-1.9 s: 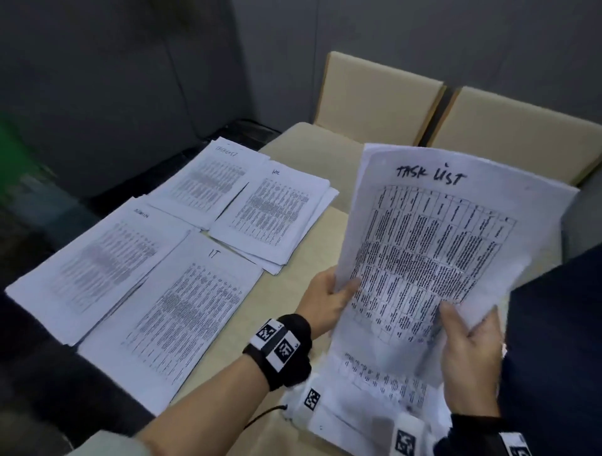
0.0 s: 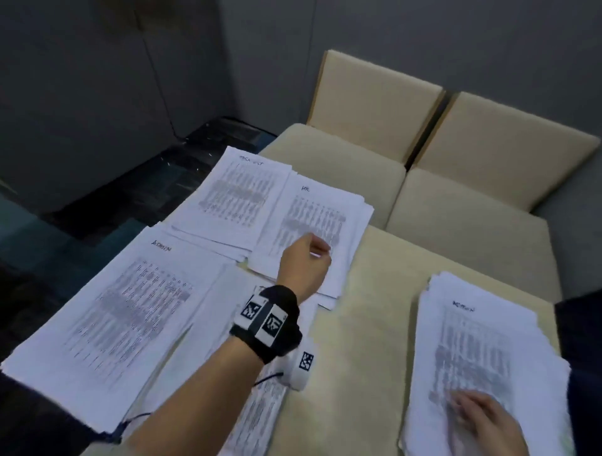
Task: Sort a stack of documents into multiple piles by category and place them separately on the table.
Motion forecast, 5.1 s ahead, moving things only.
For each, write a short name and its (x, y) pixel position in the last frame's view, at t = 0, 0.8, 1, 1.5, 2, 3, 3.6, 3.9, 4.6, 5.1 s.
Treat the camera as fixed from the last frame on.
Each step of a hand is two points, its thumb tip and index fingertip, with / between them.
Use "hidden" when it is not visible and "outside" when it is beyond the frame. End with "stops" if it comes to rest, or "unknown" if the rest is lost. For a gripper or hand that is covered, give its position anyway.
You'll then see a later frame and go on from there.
sheets labelled ADMIN: (472, 367) (476, 382) (487, 382) (495, 411) (493, 396) (477, 387) (486, 408) (484, 407) (492, 390) (486, 408)

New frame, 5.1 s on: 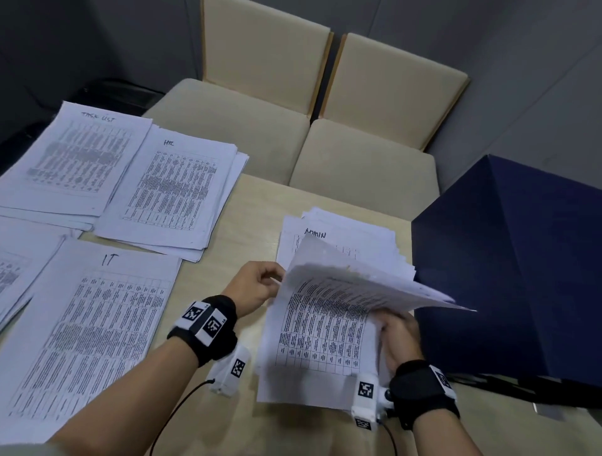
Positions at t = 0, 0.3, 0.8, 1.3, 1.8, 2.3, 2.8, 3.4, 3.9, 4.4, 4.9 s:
sheets labelled ADMIN: (327, 315) (344, 322) (338, 319) (340, 324) (346, 324) (335, 333) (337, 336) (341, 329) (358, 311) (392, 267) (372, 223)
left hand: (278, 292)/(288, 286) (286, 285)/(269, 292) (275, 277)/(262, 297) (287, 294)/(297, 301) (283, 286)/(270, 298) (288, 301)/(283, 308) (314, 281)/(291, 299) (280, 264)/(287, 271) (306, 298)/(316, 270) (354, 245)/(346, 227) (306, 239)/(302, 234)
right hand: (371, 317)/(373, 305) (387, 327)/(399, 318) (380, 327)/(384, 324) (379, 328)/(384, 323) (395, 330)/(404, 323) (381, 328)/(383, 321) (382, 331)/(387, 324) (392, 334)/(399, 328) (416, 283)/(404, 278) (420, 270)/(435, 268) (410, 240)/(414, 232)

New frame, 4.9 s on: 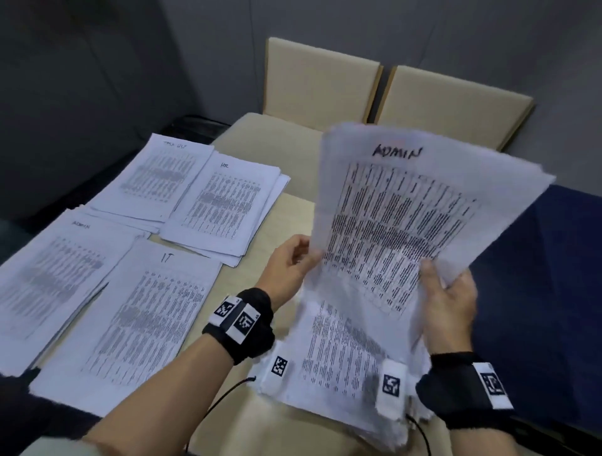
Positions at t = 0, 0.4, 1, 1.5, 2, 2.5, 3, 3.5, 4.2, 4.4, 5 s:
sheets labelled ADMIN: (388, 240) (238, 184) hidden hidden (88, 260) stops
sheets labelled IT: (339, 355) (339, 355) (339, 355) (339, 355) (339, 355) (330, 330) (359, 359) (365, 343) (356, 344) (357, 351) (345, 332)
left hand: (322, 250)/(321, 246) (181, 210)/(186, 204) unknown
right hand: (426, 260)/(434, 252) (329, 263)/(336, 257) unknown

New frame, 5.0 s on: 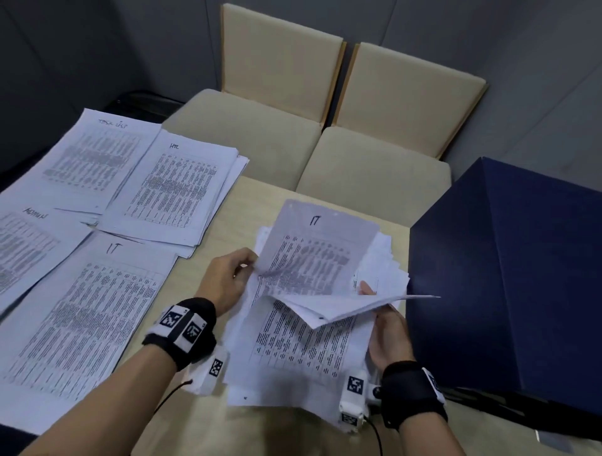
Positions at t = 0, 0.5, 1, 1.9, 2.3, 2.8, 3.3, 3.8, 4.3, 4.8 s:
sheets labelled IT: (306, 320) (321, 331) (360, 218) (136, 313) (95, 339) (65, 342) stops
sheets labelled HR: hidden (291, 329) (291, 329) (291, 329) (291, 329) (291, 329) (297, 325) (309, 321) (311, 333) (310, 328)
left hand: (249, 267)/(256, 268) (258, 285)/(245, 283) (305, 237)/(297, 215) (62, 300)/(68, 298) (5, 337)/outside (143, 277)/(140, 275) (267, 289)/(253, 296) (273, 286)/(258, 291) (261, 263)/(245, 280) (256, 283)/(249, 278)
right hand: (366, 294)/(360, 287) (370, 318)/(373, 306) (401, 246)/(407, 223) (322, 331)/(326, 322) (322, 340)/(324, 332) (342, 333)/(351, 325) (338, 311)/(350, 309) (351, 312)/(361, 318) (367, 326)/(369, 322) (357, 318)/(363, 303)

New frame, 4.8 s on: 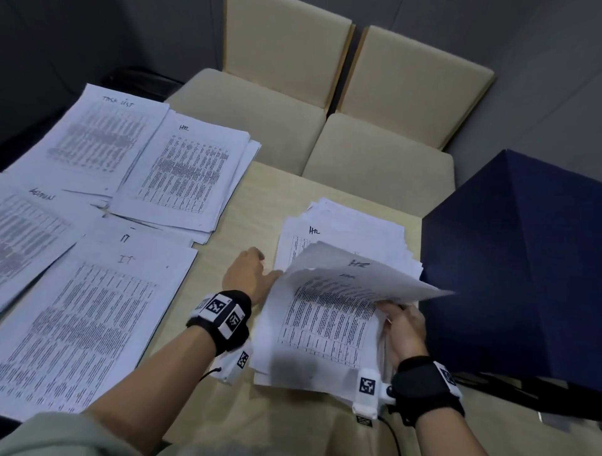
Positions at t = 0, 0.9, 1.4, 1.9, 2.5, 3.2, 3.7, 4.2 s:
sheets labelled HR: (331, 315) (333, 320) (335, 323) (334, 318) (339, 311) (351, 303) (342, 313) (342, 311)
left hand: (276, 270)/(269, 265) (299, 277)/(282, 270) (289, 256)/(270, 269) (281, 269)/(275, 265) (280, 244)/(272, 255) (265, 240)/(253, 260) (283, 271)/(295, 265) (282, 261)/(276, 270)

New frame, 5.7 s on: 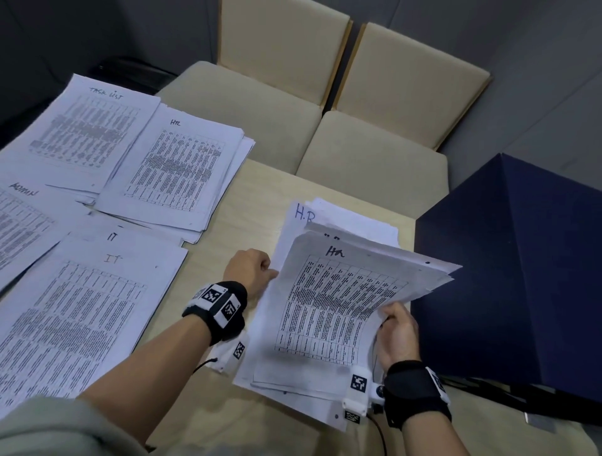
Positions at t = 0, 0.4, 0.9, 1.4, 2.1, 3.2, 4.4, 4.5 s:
sheets labelled HR: (331, 310) (334, 313) (325, 313) (327, 319) (338, 308) (362, 227) (193, 156) (194, 166)
left hand: (271, 269)/(259, 274) (279, 255)/(273, 265) (268, 270)/(262, 274) (273, 264)/(265, 270) (275, 239)/(256, 257) (329, 204)/(330, 197) (157, 152)/(152, 157) (159, 164)/(148, 166)
right hand: (380, 310)/(388, 313) (380, 314)/(387, 311) (373, 313)/(382, 308) (377, 315)/(385, 315) (386, 313)/(396, 305) (424, 227)/(418, 227) (355, 294)/(367, 294) (356, 297)/(373, 297)

